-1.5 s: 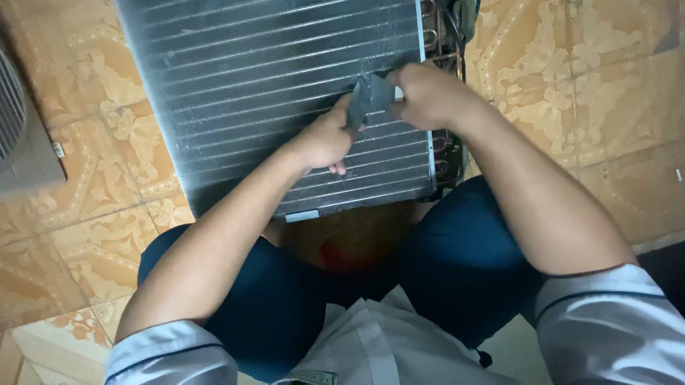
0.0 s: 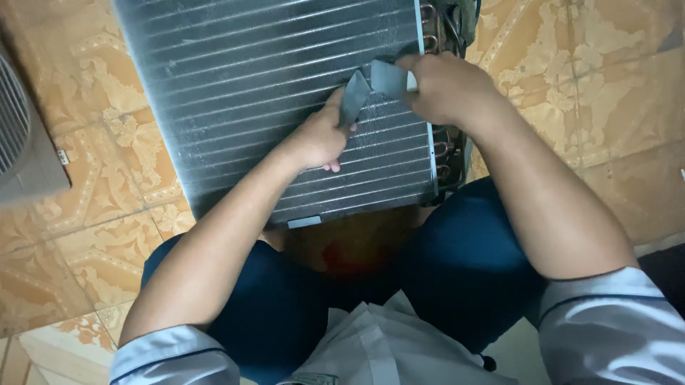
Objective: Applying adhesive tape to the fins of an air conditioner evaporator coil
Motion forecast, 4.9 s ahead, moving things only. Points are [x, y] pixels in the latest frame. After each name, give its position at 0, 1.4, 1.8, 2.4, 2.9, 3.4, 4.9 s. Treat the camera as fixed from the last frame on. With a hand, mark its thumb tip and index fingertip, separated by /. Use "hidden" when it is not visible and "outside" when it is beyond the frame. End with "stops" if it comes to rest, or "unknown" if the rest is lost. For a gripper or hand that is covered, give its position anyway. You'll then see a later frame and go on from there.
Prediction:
gray metal strip: [354, 98] [336, 91] [347, 94] [338, 83] [329, 81] [348, 91] [360, 103]
gray metal strip with pale band: [392, 80] [407, 76] [402, 75] [405, 70] [405, 61] [400, 66] [395, 75]
left hand: [344, 126]/[350, 88] [329, 73]/[330, 68] [337, 82]/[334, 77] [331, 76]/[334, 54] [337, 96]/[313, 63] [356, 102]/[360, 82] [361, 115]/[369, 98]
right hand: [418, 101]/[403, 75] [415, 92]/[413, 77] [408, 94]/[394, 71] [394, 70]/[390, 71] [403, 71]/[386, 40] [403, 82]/[392, 54] [399, 101]/[391, 59]

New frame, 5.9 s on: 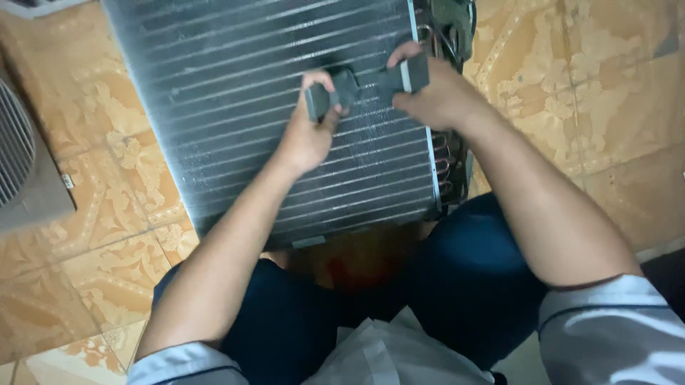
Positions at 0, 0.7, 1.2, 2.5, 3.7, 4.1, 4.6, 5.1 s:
gray metal strip: [330, 94] [345, 110] [343, 117] [349, 127] [352, 132] [343, 117] [350, 126] [351, 127]
gray metal strip with pale band: [402, 77] [405, 86] [394, 98] [385, 102] [382, 111] [395, 94] [388, 105] [386, 117]
left hand: [333, 111]/[332, 89] [348, 127]/[350, 105] [345, 133]/[349, 111] [349, 145]/[354, 119] [356, 144]/[360, 125] [343, 134]/[347, 109] [354, 141]/[358, 119] [354, 141]/[358, 118]
right hand: [402, 103]/[393, 72] [406, 110]/[391, 82] [396, 122]/[381, 98] [393, 128]/[381, 98] [391, 131]/[379, 98] [402, 119]/[394, 81] [398, 130]/[387, 95] [395, 142]/[385, 104]

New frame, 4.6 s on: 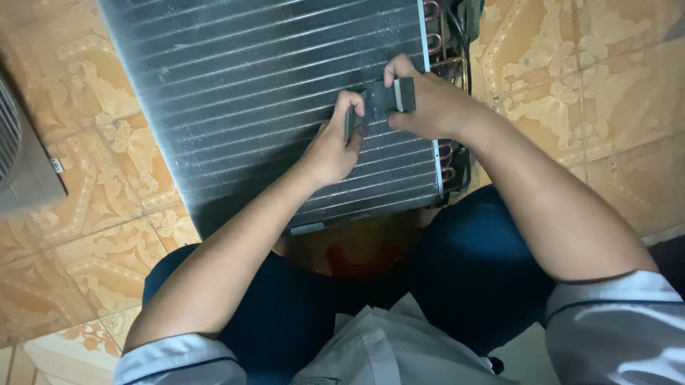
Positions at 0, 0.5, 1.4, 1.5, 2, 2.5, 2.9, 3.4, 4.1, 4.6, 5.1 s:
gray metal strip with pale band: [393, 96] [391, 108] stops
right hand: [403, 123]/[392, 85] [399, 135]/[390, 96] [391, 136]/[389, 96] stops

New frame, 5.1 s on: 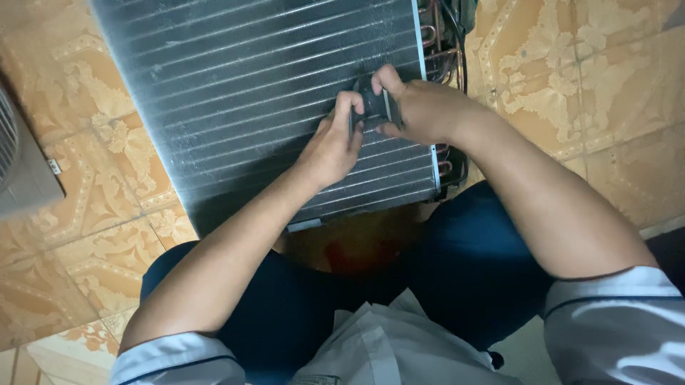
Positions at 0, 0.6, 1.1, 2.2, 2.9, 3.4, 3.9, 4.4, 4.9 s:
gray metal strip with pale band: [383, 105] [383, 105] [384, 106] [386, 100] [386, 102] [388, 102] [403, 85] [391, 103] [388, 105]
right hand: [388, 130]/[383, 92] [387, 131]/[381, 90] [390, 128]/[383, 90] [388, 126]/[381, 89] [391, 130]/[381, 91] [390, 124]/[377, 91] [409, 113]/[395, 71] [401, 127]/[385, 88] [400, 131]/[383, 93]

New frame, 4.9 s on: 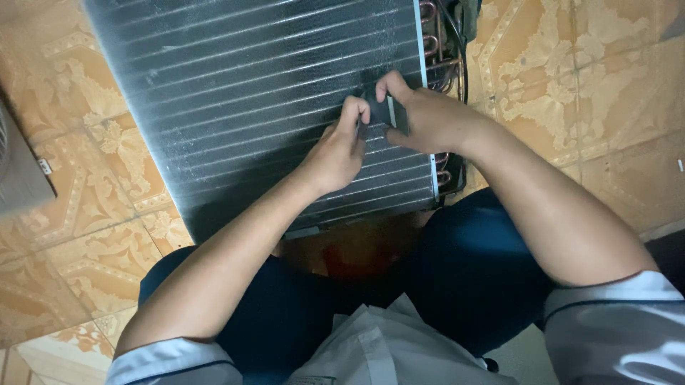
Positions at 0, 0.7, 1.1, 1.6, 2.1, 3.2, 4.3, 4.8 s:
gray metal strip: [361, 126] [361, 128] [361, 127] [357, 126] [350, 121] [358, 126] [359, 128] [346, 111]
gray metal strip with pale band: [389, 110] [389, 113] [388, 113] [389, 110] [395, 101] [392, 110] [392, 114] [411, 91]
left hand: [357, 143]/[364, 121] [356, 146]/[366, 125] [357, 144]/[367, 122] [356, 139]/[364, 118] [352, 138]/[360, 108] [356, 143]/[366, 119] [361, 139]/[368, 120] [344, 130]/[351, 102]
right hand: [400, 136]/[384, 98] [396, 138]/[388, 101] [398, 137]/[387, 100] [395, 134]/[385, 100] [403, 124]/[389, 85] [402, 134]/[388, 96] [394, 137]/[383, 100] [421, 116]/[407, 77]

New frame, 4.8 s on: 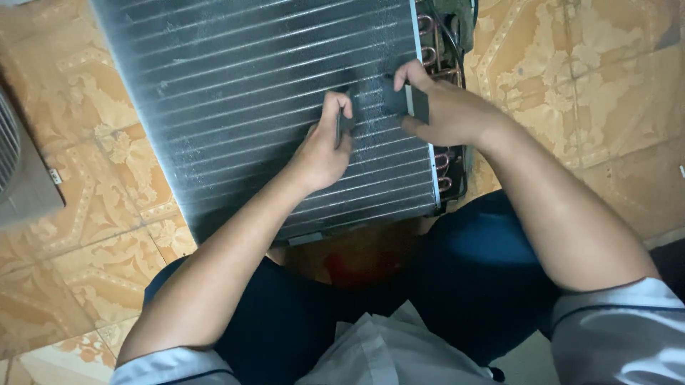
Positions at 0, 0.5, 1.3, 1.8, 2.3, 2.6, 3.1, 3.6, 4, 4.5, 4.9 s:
gray metal strip: [344, 121] [348, 127] [352, 115] [355, 111] [355, 112] [353, 112] [356, 113] [335, 110] [350, 123] stops
gray metal strip with pale band: [407, 101] [405, 98] [400, 95] [395, 98] [394, 99] [392, 99] [393, 100] [407, 94] [398, 106] [396, 106] [392, 109]
left hand: [342, 139]/[348, 112] [347, 145]/[353, 119] [354, 126]/[359, 101] [357, 127]/[361, 97] [357, 127]/[363, 96] [355, 125]/[363, 97] [361, 126]/[366, 99] [334, 128]/[338, 101] [347, 139]/[354, 114] stops
right hand: [417, 125]/[403, 87] [414, 122]/[398, 83] [409, 120]/[395, 77] [405, 120]/[391, 80] [402, 119]/[389, 80] [401, 121]/[389, 80] [401, 120]/[388, 82] [417, 117]/[402, 76] [407, 132]/[393, 93] [400, 133]/[391, 91] [398, 134]/[388, 95]

